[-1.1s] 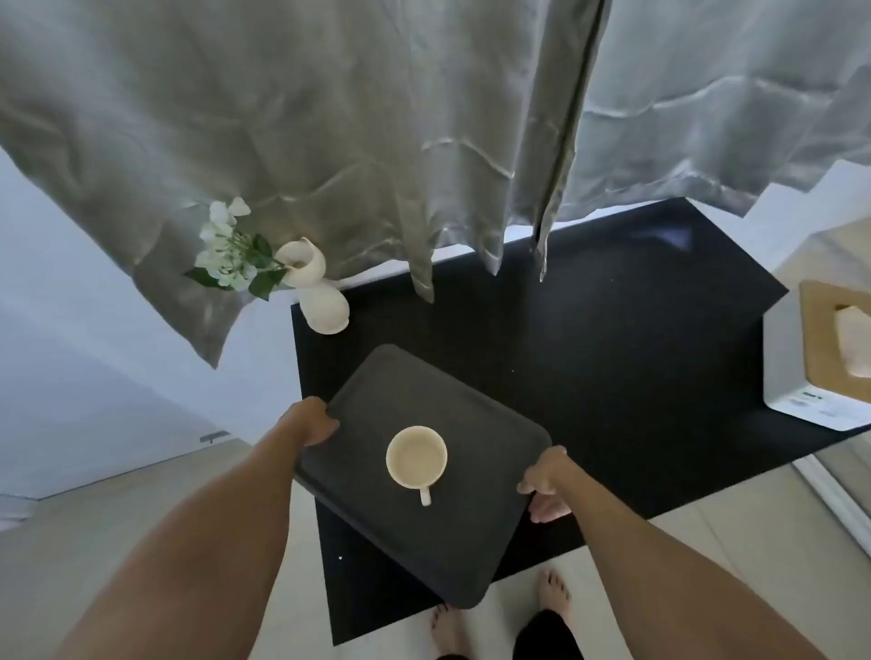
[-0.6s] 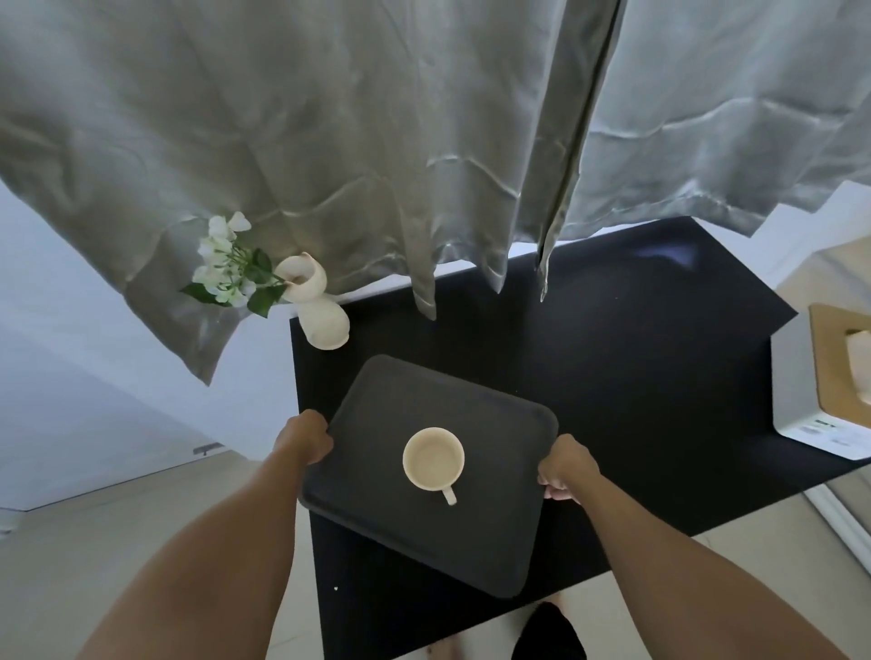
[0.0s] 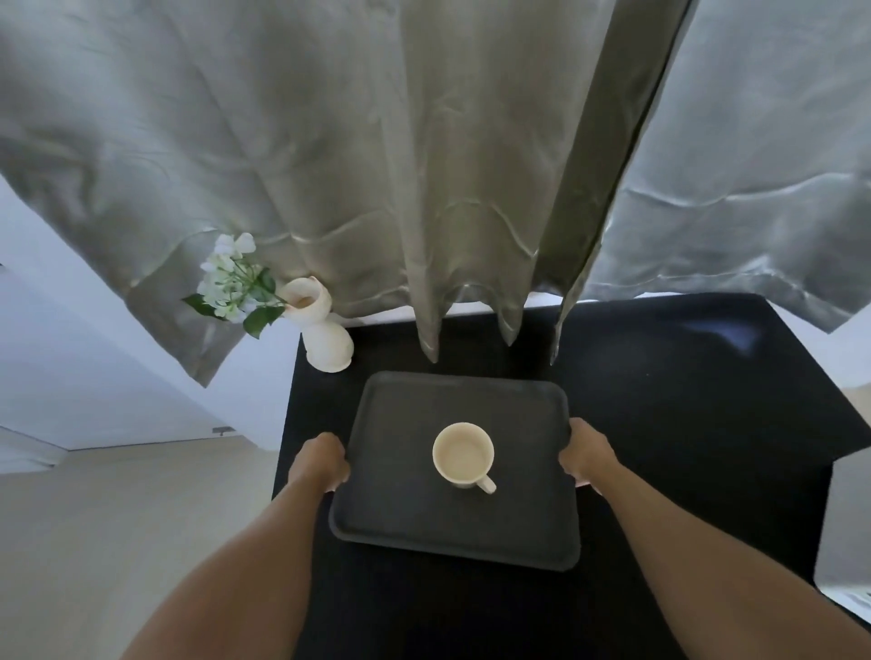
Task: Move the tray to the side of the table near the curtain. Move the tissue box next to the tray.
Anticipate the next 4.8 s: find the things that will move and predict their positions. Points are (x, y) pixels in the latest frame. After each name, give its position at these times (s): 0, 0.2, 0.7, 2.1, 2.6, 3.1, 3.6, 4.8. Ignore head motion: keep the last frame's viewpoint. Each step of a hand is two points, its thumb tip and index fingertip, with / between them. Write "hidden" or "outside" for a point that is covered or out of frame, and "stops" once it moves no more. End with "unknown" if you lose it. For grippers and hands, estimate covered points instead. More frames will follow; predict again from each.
dark gray tray: (459, 467) (468, 446) (469, 400) (472, 376) (473, 374) (467, 377) stops
cream cup: (463, 455) (472, 434) (474, 388) (477, 365) stops
white tissue box with wooden lid: (852, 533) (852, 533) (852, 533) (852, 533) (852, 533) (852, 533) (852, 533) outside
left hand: (336, 475)/(342, 465) (350, 465)/(353, 454) (362, 426)/(364, 424) (375, 398)/(372, 399) (374, 382)/(366, 377) (432, 381)/(420, 374) (585, 433)/(558, 419) outside/(848, 583)
right hand: (557, 453)/(560, 434) (565, 423)/(563, 405) (567, 377)/(560, 369) (560, 352)/(559, 344) (557, 364)/(559, 347) (612, 382)/(621, 349) (810, 436)/(827, 398) outside

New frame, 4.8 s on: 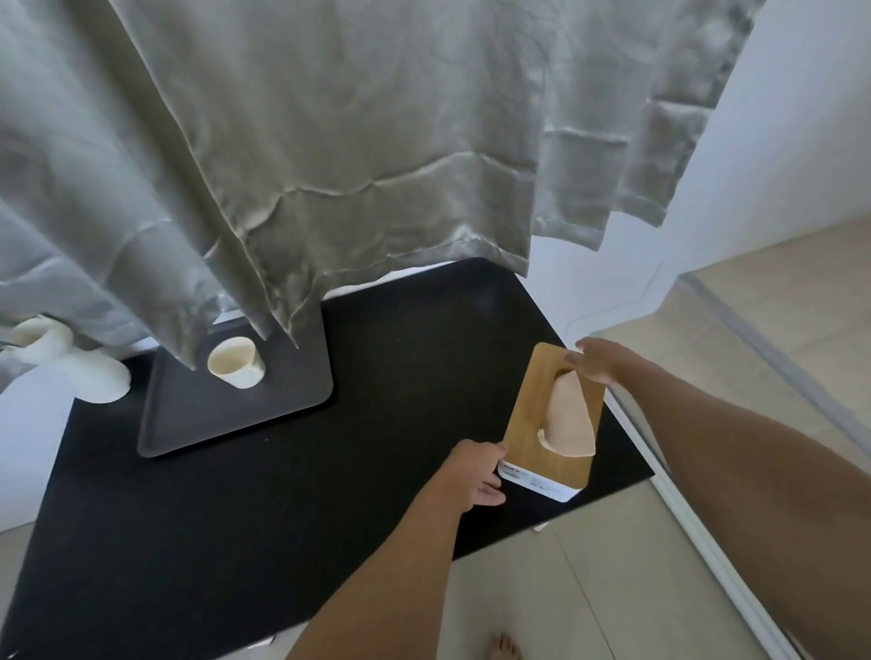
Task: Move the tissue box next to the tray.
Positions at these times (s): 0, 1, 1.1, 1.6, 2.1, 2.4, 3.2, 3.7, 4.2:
white tissue box with wooden lid: (554, 422) (497, 398) (477, 389) (395, 343) (346, 295) (345, 284) (354, 270) stops
left hand: (507, 449)/(491, 462) (477, 408)/(438, 406) (453, 397)/(420, 400) (367, 354)/(356, 358) (313, 292)/(320, 299) (315, 279)/(322, 287) (321, 271)/(325, 280) stops
right hand: (560, 353)/(576, 344) (519, 344)/(532, 349) (508, 344)/(520, 349) (434, 307)/(455, 314) (390, 278)/(408, 290) (388, 270)/(403, 280) (393, 254)/(403, 267) stops

